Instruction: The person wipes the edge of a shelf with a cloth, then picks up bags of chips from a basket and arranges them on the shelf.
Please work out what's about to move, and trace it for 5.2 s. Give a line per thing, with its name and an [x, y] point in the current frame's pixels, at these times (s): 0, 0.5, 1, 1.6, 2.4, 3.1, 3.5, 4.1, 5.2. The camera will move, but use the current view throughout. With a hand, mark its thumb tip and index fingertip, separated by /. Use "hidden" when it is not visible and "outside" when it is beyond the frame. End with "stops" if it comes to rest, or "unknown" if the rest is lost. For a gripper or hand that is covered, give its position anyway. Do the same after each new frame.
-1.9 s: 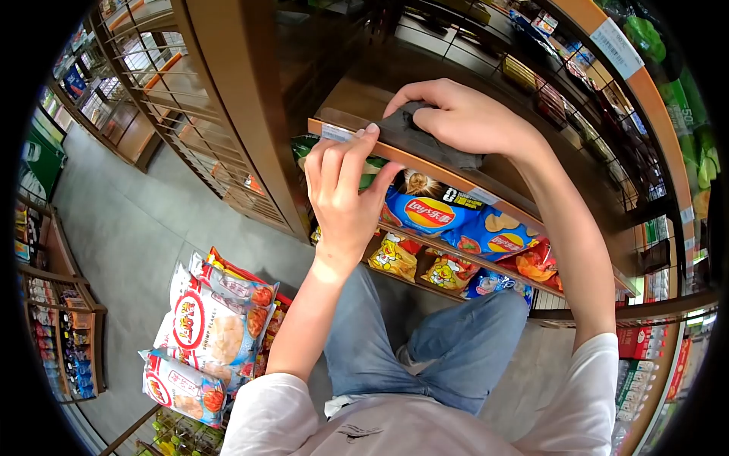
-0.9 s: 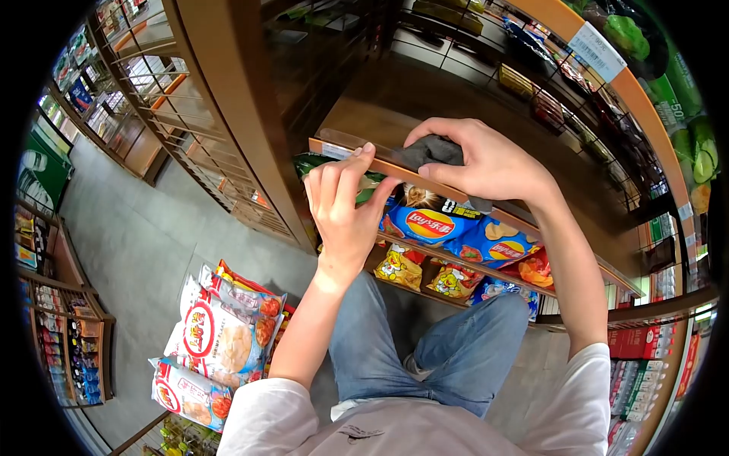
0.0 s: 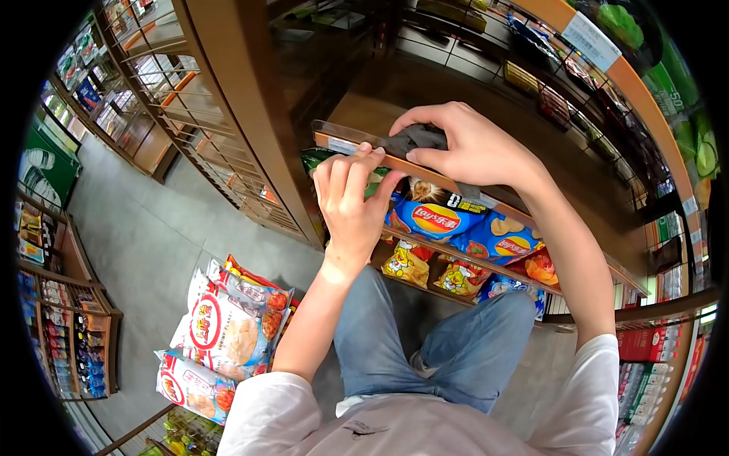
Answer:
dark gray cloth: [419, 142] [429, 146] [430, 147] [497, 173] [514, 186] [538, 202] [518, 198] [546, 205] [559, 213]
left hand: [392, 173]/[380, 154] [393, 174]/[382, 153] [391, 172]/[381, 136] [390, 171]/[381, 136] [457, 195]/[472, 168] [458, 195]/[465, 186] [455, 188]/[474, 177] [454, 188]/[477, 173] [496, 211]/[525, 177]
right hand: [419, 154]/[402, 132] [428, 161]/[410, 139] [421, 162]/[406, 140] [486, 190]/[472, 166] [496, 199]/[484, 176] [497, 189]/[487, 159] [494, 198]/[482, 175] [535, 210]/[522, 180] [551, 219]/[540, 196]

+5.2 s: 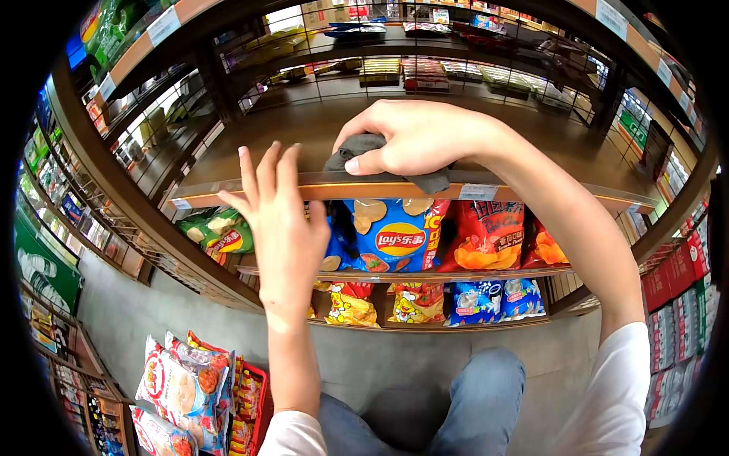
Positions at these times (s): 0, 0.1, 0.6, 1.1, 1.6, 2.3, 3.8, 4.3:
dark gray cloth: [382, 161] [381, 161] [389, 162] [418, 159] [448, 154] [477, 158] [518, 164] [542, 168]
left hand: [304, 201]/[297, 147] [330, 198]/[323, 141] [348, 198]/[334, 153] [390, 202]/[371, 144] [385, 198]/[363, 168] [411, 198]/[404, 167] [459, 199]/[474, 169] [502, 204]/[513, 175]
right hand: [354, 170]/[349, 157] [352, 171]/[344, 157] [365, 168]/[358, 156] [389, 168]/[380, 154] [419, 162]/[409, 158] [450, 164]/[438, 158] [499, 169]/[486, 161] [520, 170]/[507, 168]

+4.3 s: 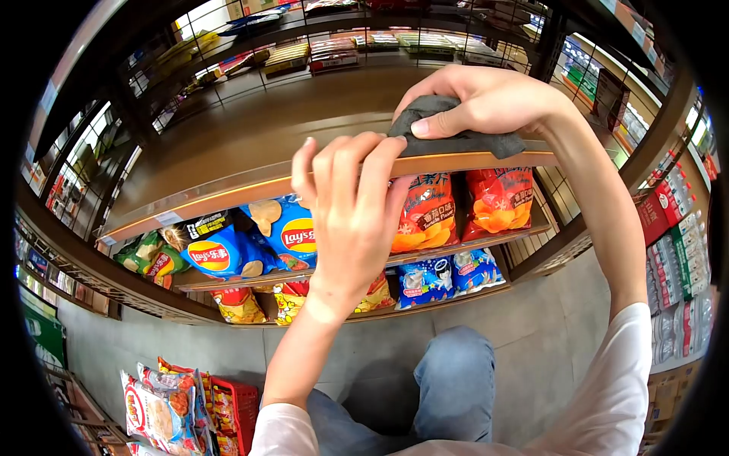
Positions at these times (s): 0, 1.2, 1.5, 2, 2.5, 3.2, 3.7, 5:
dark gray cloth: [447, 129] [520, 132] [539, 133] [553, 134] [574, 137] [595, 141] [615, 146] [613, 240]
left hand: [402, 179]/[401, 144] [462, 174]/[472, 145] [465, 172]/[476, 141] [509, 167]/[514, 141] [537, 168]/[550, 144] [535, 167]/[547, 146] [536, 168]/[547, 147] [471, 292]/[474, 287]
right hand: [413, 137]/[404, 136] [504, 133]/[490, 123] [524, 137]/[509, 125] [534, 144]/[519, 127] [549, 145]/[537, 131] [578, 146]/[568, 139] [605, 148]/[598, 139] [615, 239]/[616, 224]

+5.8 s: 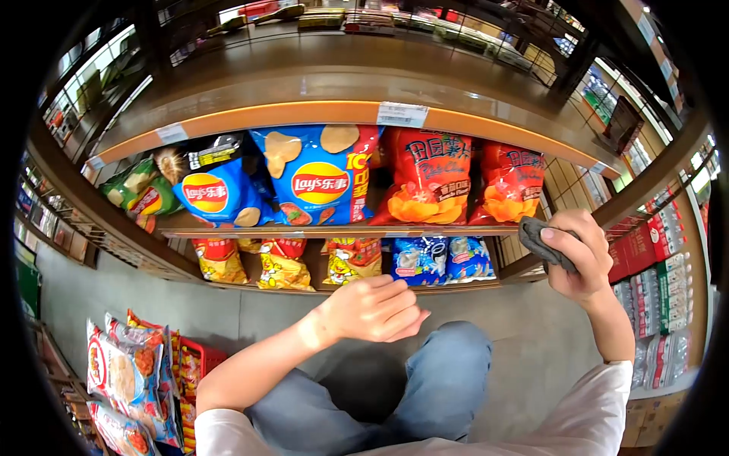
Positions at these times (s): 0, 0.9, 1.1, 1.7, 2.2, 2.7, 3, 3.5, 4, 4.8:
dark gray cloth: [543, 245] [163, 48] hidden hidden hidden hidden hidden hidden hidden hidden
left hand: [417, 308]/[398, 314] [160, 93]/[143, 67] unknown
right hand: [551, 250]/[544, 230] [153, 86]/[178, 9] unknown

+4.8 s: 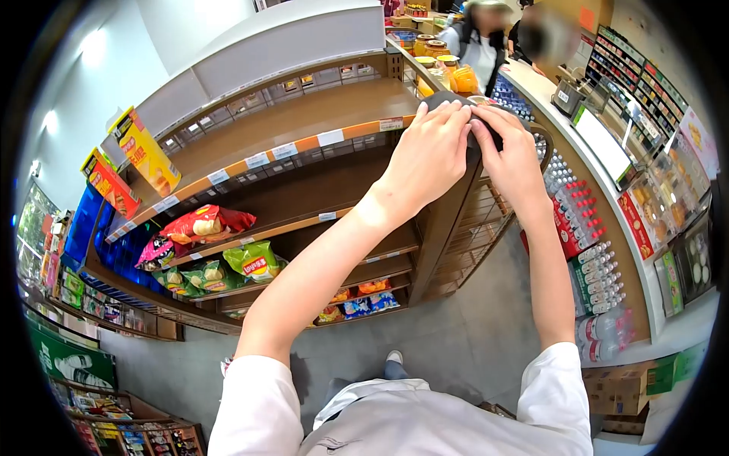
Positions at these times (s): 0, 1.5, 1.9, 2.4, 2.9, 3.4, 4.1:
white Oishi shrimp flakes bag: [239, 408] [239, 408] [239, 408] [239, 408] [239, 408] [241, 411] [246, 422]
left hand: [465, 130]/[467, 111] [162, 404]/[161, 401] [204, 446]/[205, 445] [259, 432]/[265, 440] [247, 422]/[253, 429] [246, 414]/[253, 417] [257, 426]/[260, 430]
right hand: [477, 124]/[477, 110] [178, 288]/[185, 286] [176, 340]/[179, 342] [242, 398]/[247, 393] [248, 406]/[246, 396] [249, 408]/[244, 392] [257, 417]/[250, 407]

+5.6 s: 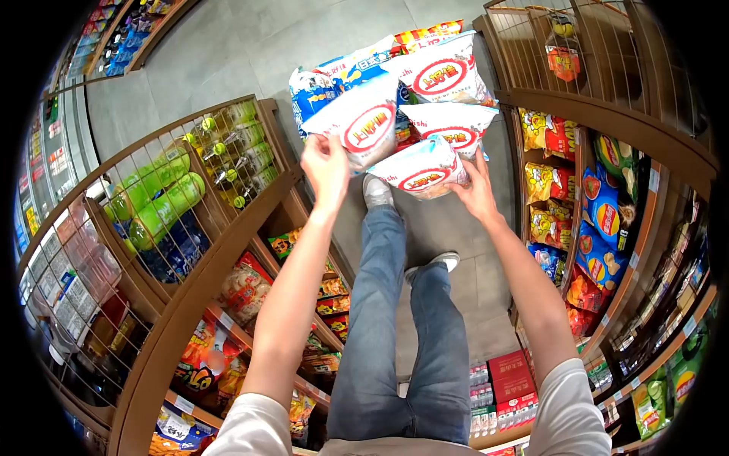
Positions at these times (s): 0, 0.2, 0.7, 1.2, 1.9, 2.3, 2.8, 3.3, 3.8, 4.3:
white Oishi shrimp flakes bag: [420, 170] [420, 168] [419, 168] [425, 169] [428, 201] [428, 205] [426, 246] [435, 247] [443, 247] [444, 234]
white Oishi shrimp flakes bag: [360, 123] [343, 101] [350, 108] stops
white Oishi shrimp flakes bag: [451, 129] [451, 129] [451, 129] [451, 129] [462, 162] [449, 159] [428, 193] [423, 117] [424, 98] [422, 106]
left hand: [334, 129]/[335, 141] [305, 94]/[305, 105] [347, 120]/[305, 106] [397, 133]/[387, 104] [419, 162]/[428, 148] [412, 168]/[415, 159] [395, 214]/[382, 204] [393, 128]/[357, 138] [406, 113]/[373, 110] [402, 137]/[357, 116]
right hand: [447, 187]/[456, 159] [446, 186]/[456, 158] [443, 187]/[454, 159] [442, 188]/[453, 160] [450, 216]/[456, 189] [461, 213]/[459, 188] [460, 253]/[459, 229] [467, 257]/[471, 229] [470, 262]/[477, 232] [467, 256]/[477, 227]

